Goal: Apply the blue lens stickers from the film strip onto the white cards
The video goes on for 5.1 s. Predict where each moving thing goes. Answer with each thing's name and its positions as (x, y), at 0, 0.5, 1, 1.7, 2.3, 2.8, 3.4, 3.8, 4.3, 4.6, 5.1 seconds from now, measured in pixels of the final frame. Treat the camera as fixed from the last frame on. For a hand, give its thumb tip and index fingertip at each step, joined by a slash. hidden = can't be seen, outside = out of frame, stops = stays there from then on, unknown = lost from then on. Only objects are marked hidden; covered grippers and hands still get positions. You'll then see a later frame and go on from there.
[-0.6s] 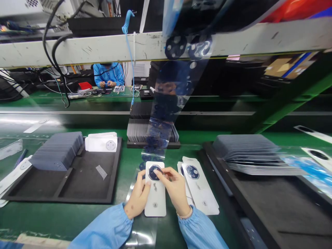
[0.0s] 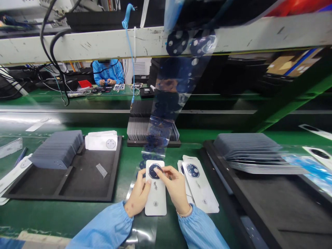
white phone-back card: (156, 188) (156, 189) (155, 189) (156, 189) (158, 191) (158, 192) (158, 191) (158, 189) (154, 189) (158, 189) (173, 199)
round blue lens sticker: (155, 171) (155, 171) (155, 172) (155, 172) (156, 173) (157, 174) (157, 173) (157, 174) (155, 171) (158, 173) (168, 179)
left hand: (152, 178)/(150, 171) (152, 179)/(150, 171) (152, 179)/(150, 171) (153, 180)/(150, 172) (154, 181)/(152, 173) (154, 182)/(152, 174) (154, 181)/(152, 173) (153, 182)/(152, 173) (152, 178)/(150, 172) (157, 182)/(154, 172) (168, 213)/(174, 191)
right hand: (156, 169)/(159, 171) (156, 169)/(159, 172) (156, 170)/(160, 172) (156, 170)/(159, 173) (157, 170)/(161, 175) (158, 171)/(162, 177) (155, 172)/(161, 171) (154, 172)/(169, 156) (159, 170)/(156, 171) (155, 169)/(156, 167) (165, 188)/(168, 171)

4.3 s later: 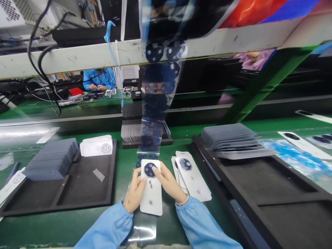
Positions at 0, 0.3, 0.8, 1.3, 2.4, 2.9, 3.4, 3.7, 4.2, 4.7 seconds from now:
white phone-back card: (151, 187) (155, 186) (169, 194) (196, 180) stops
white phone-back card: (97, 148) (97, 148) (97, 148) (96, 148) (109, 152) (134, 166) (156, 185) (152, 185) stops
round blue lens sticker: (150, 169) (154, 171) (163, 175) (189, 167) stops
round blue lens sticker: hidden hidden hidden (135, 192) (135, 189) (143, 203) (153, 167) (151, 170) stops
left hand: (148, 176)/(146, 171) (152, 179)/(149, 170) (165, 206)/(168, 185) (103, 151)/(97, 139) (105, 146)/(104, 147) (132, 160)/(131, 163) (152, 175)/(148, 170) stops
right hand: (153, 167)/(151, 169) (149, 168)/(151, 165) (161, 184)/(163, 168) (153, 188)/(158, 167) (137, 186)/(133, 183) (140, 200)/(144, 194) (156, 165)/(159, 165) (154, 168)/(157, 170) stops

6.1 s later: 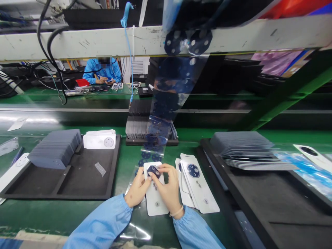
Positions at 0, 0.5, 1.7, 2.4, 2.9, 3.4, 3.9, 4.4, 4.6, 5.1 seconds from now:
white phone-back card: (155, 189) (156, 191) (155, 192) (156, 189) (150, 175) (195, 182) (199, 184) stops
white phone-back card: (100, 141) (100, 141) (100, 141) (100, 141) (100, 141) (100, 141) (97, 142) (119, 165) (142, 191) (152, 191)
round blue lens sticker: (154, 173) (155, 176) (157, 176) (155, 173) (146, 161) (191, 167) stops
round blue lens sticker: hidden hidden hidden hidden hidden (149, 195) (149, 195) (149, 195) (152, 196) (163, 201)
left hand: (154, 175)/(151, 173) (156, 178)/(153, 174) (158, 185)/(155, 170) (156, 181)/(154, 169) (148, 179)/(145, 161) (111, 147)/(106, 134) (106, 144)/(101, 136) (119, 146)/(121, 148) (140, 167)/(141, 167) (146, 169)/(144, 167)
right hand: (153, 172)/(159, 173) (152, 171)/(156, 168) (151, 176)/(157, 170) (159, 169)/(158, 168) (147, 191)/(155, 165) (185, 187)/(197, 171) (149, 190)/(146, 179) (151, 190)/(146, 191) (144, 192)/(146, 197) (164, 198)/(166, 189)

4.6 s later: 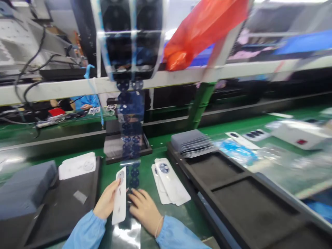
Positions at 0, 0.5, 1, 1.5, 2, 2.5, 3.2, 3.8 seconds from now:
white phone-back card: (120, 196) (129, 195) (131, 194) (130, 192) (130, 192) (130, 193) (131, 196) (162, 186)
round blue lens sticker: (134, 204) (137, 198) (130, 179) (129, 180) (129, 180) (128, 181) (127, 183) (159, 171)
left hand: (122, 180)/(123, 180) (127, 181)/(127, 180) (129, 183)/(128, 181) (129, 183)/(128, 181) (129, 183)/(128, 181) (127, 182)/(126, 186) (131, 186)/(126, 186) (121, 186)/(117, 169)
right hand: (129, 205)/(132, 209) (137, 195)/(141, 190) (130, 177)/(135, 178) (129, 178)/(134, 179) (130, 178)/(135, 179) (129, 181)/(133, 182) (131, 176)/(132, 186) (157, 168)/(159, 167)

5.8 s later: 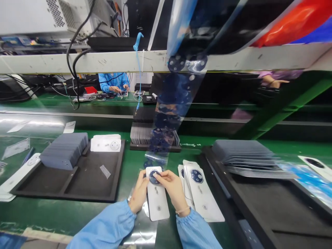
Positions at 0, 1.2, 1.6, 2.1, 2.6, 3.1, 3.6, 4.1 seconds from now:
white phone-back card: (157, 194) (158, 194) (157, 194) (156, 199) (159, 198) (159, 200) (158, 197) (194, 187)
round blue lens sticker: (155, 177) (156, 178) (155, 178) (156, 180) (157, 181) (158, 181) (156, 179) (190, 169)
left hand: (151, 176)/(151, 172) (153, 177)/(152, 174) (157, 179)/(150, 176) (158, 182)/(150, 176) (153, 179)/(152, 178) (161, 187)/(154, 179) (158, 185)/(151, 174) (136, 163)/(129, 151)
right hand: (154, 175)/(159, 177) (154, 175)/(159, 177) (154, 175)/(168, 165) (158, 173)/(156, 171) (152, 179)/(158, 173) (157, 174)/(158, 174) (159, 178)/(157, 166) (180, 184)/(190, 168)

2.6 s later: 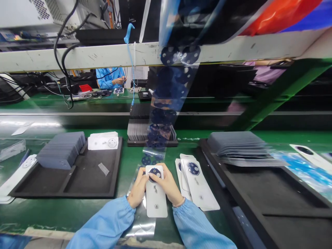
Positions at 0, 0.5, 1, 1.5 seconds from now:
white phone-back card: (156, 192) (156, 193) (155, 191) (190, 178)
round blue lens sticker: (155, 175) (156, 176) (153, 173) (185, 162)
left hand: (150, 174)/(149, 173) (158, 181)/(152, 173) (155, 179)/(149, 169) (133, 159)/(126, 147)
right hand: (150, 173)/(155, 168) (154, 169)/(156, 168) (157, 172)/(154, 161) (177, 177)/(186, 161)

